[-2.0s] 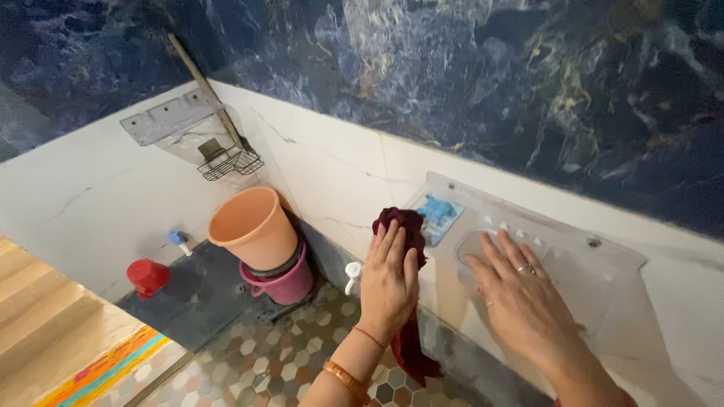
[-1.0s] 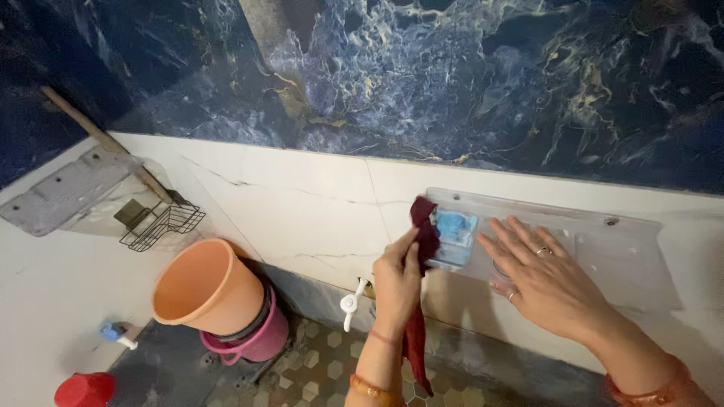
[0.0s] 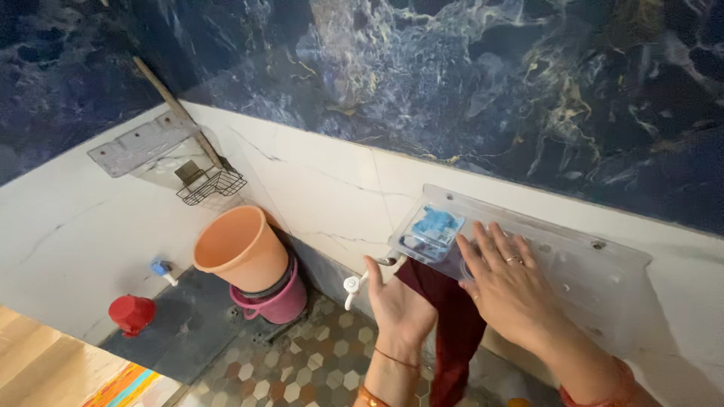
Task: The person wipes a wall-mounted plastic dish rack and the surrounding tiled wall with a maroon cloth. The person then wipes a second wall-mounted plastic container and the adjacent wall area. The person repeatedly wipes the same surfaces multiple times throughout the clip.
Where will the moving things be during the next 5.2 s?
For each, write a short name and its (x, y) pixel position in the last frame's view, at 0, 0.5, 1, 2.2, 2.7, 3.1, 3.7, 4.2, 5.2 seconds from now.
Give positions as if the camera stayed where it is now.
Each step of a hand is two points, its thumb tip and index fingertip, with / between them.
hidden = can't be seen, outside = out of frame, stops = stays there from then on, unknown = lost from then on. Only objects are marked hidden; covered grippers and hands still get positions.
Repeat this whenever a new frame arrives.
maroon cloth: (452, 314) (455, 307) (454, 317) (416, 275) (432, 291) (425, 289) (437, 307) (440, 296) (580, 373)
left hand: (367, 251)/(425, 230) (369, 253)/(426, 231) (365, 254)/(423, 232) (367, 255)/(408, 232) (388, 267)/(413, 253) (377, 261)/(409, 244) (369, 260)/(404, 243) (392, 268)/(429, 261) (521, 321)/(584, 323)
right hand: (463, 282)/(462, 236) (463, 284)/(459, 236) (461, 286)/(457, 236) (461, 284)/(456, 236) (461, 284)/(456, 237) (462, 285)/(456, 237) (464, 286)/(456, 239) (473, 300)/(456, 248) (524, 288)/(489, 273)

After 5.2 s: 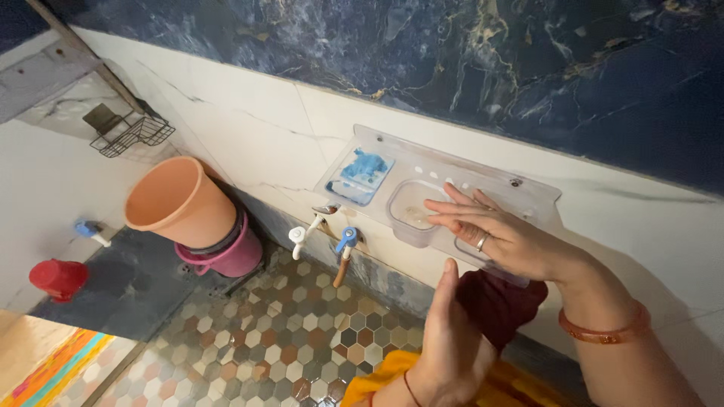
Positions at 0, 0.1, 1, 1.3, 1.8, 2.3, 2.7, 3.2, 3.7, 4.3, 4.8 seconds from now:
maroon cloth: (500, 305) (494, 303) (453, 298) (498, 311) (451, 244) (404, 254) (428, 301) (428, 301) (414, 293) (391, 291) (391, 305)
left hand: (447, 262)/(507, 257) (435, 254)/(507, 254) (444, 289)/(456, 275) (429, 302)/(440, 275) (435, 253)/(440, 220) (471, 219)/(473, 206) (465, 201)/(474, 190) (473, 195)/(479, 185) (442, 186)/(450, 179) (400, 190)/(405, 178) (391, 205)/(403, 191)
right hand: (452, 229)/(422, 216) (454, 228)/(423, 214) (495, 303)/(453, 264) (534, 297)/(539, 267) (505, 240)/(496, 214) (498, 229)/(486, 196) (493, 227)/(498, 190) (489, 228)/(497, 192) (491, 226)/(494, 196) (490, 226)/(489, 195) (483, 231)/(484, 199)

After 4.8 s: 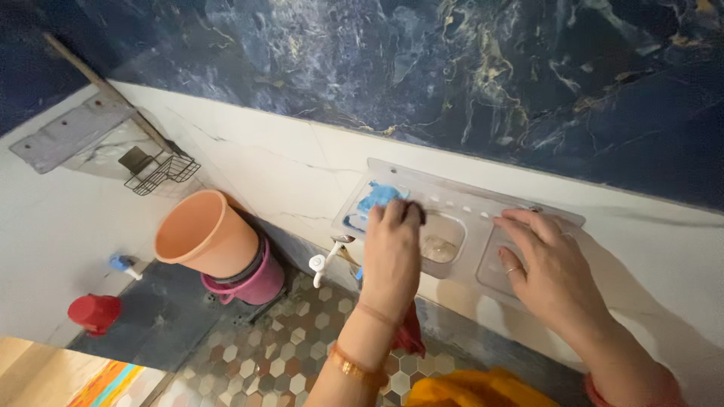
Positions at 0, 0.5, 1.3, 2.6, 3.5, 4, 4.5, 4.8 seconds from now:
maroon cloth: (409, 330) (415, 326) (454, 331) (434, 336) (421, 295) (489, 315) (538, 356) (519, 346)
left hand: (406, 230)/(417, 216) (439, 223)/(455, 214) (445, 273)/(466, 259) (438, 237)/(440, 233) (439, 256)/(437, 256) (511, 244)/(512, 234) (483, 250)/(494, 227) (474, 245)/(492, 229)
right hand: (500, 253)/(500, 221) (499, 253)/(502, 220) (497, 256)/(498, 221) (498, 251)/(494, 220) (502, 246)/(499, 218) (541, 251)/(534, 220) (511, 285)/(514, 261) (510, 254)/(506, 239)

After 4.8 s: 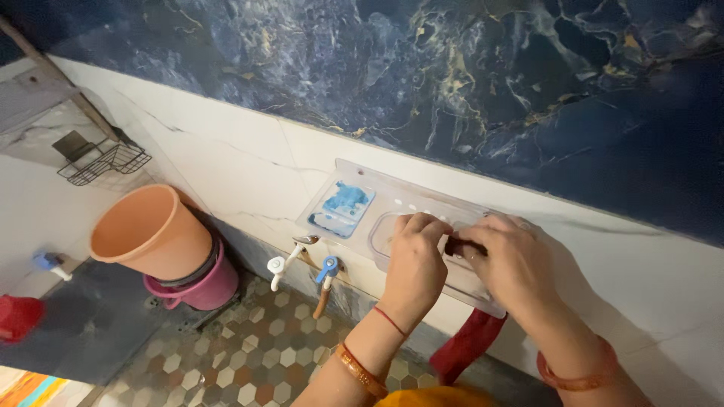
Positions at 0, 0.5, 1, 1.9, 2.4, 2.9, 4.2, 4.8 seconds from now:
maroon cloth: (469, 339) (464, 338) (477, 345) (490, 327) (475, 316) (502, 324) (478, 316) (479, 317)
right hand: (464, 255)/(462, 242) (469, 282)/(454, 272) (477, 285)/(461, 284) (482, 267)/(478, 260) (496, 246)/(491, 243) (513, 246)/(514, 241) (494, 249)/(495, 237) (516, 255)/(490, 229)

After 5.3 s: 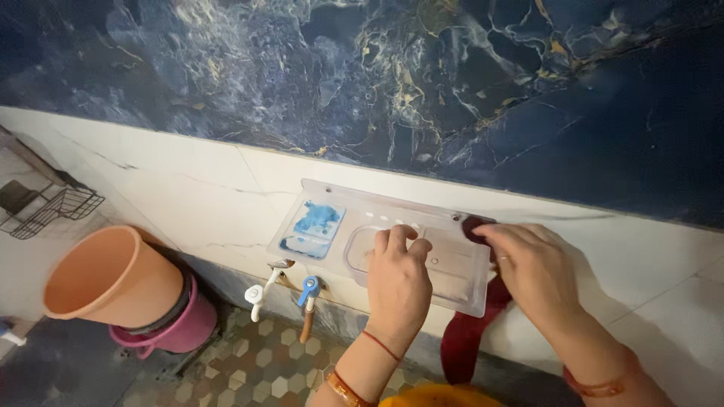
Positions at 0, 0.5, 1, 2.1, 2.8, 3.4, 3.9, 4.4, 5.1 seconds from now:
maroon cloth: (473, 319) (477, 326) (467, 324) (445, 328) (458, 333) (390, 319) (355, 315) (285, 305) (350, 322)
left hand: (415, 259)/(426, 248) (417, 259)/(424, 250) (418, 261)/(427, 248) (441, 346)/(430, 319) (452, 313)/(451, 297) (372, 289)/(365, 279) (332, 277)/(326, 265) (244, 256)/(232, 250) (346, 235)/(353, 232)
right hand: (495, 248)/(482, 230) (493, 272)/(480, 256) (499, 252)/(484, 237) (471, 358)/(460, 324) (464, 283)/(451, 273) (436, 297)/(431, 280) (418, 296)/(372, 265) (412, 294)/(369, 268) (402, 295)/(368, 274)

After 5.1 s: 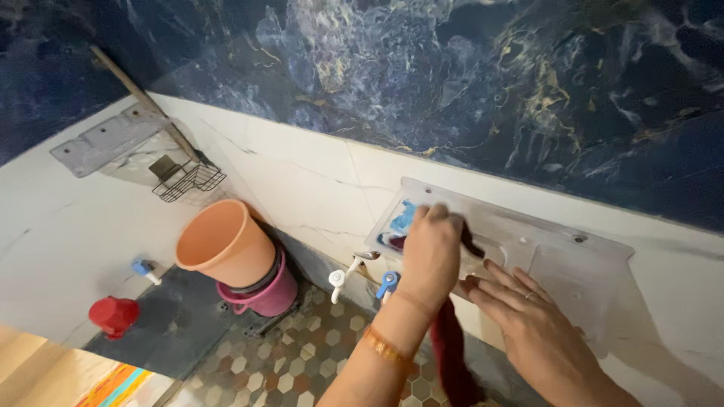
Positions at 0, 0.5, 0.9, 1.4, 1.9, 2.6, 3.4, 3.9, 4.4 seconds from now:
maroon cloth: (447, 328) (454, 325) (453, 258) (395, 317) (398, 282) (419, 298) (400, 204) (450, 210) (419, 207)
left hand: (451, 237)/(459, 235) (439, 269)/(448, 259) (428, 274)/(444, 256) (382, 247)/(377, 242) (396, 197)/(400, 197) (422, 190)/(422, 184) (453, 196)/(455, 184) (561, 219)/(557, 195) (474, 188)/(484, 185)
right hand: (507, 311)/(470, 282) (510, 313)/(464, 276) (514, 315)/(467, 276) (507, 312)/(468, 277) (503, 313)/(469, 278) (503, 315)/(465, 281) (499, 321)/(478, 288) (515, 323)/(554, 259) (507, 337)/(556, 274)

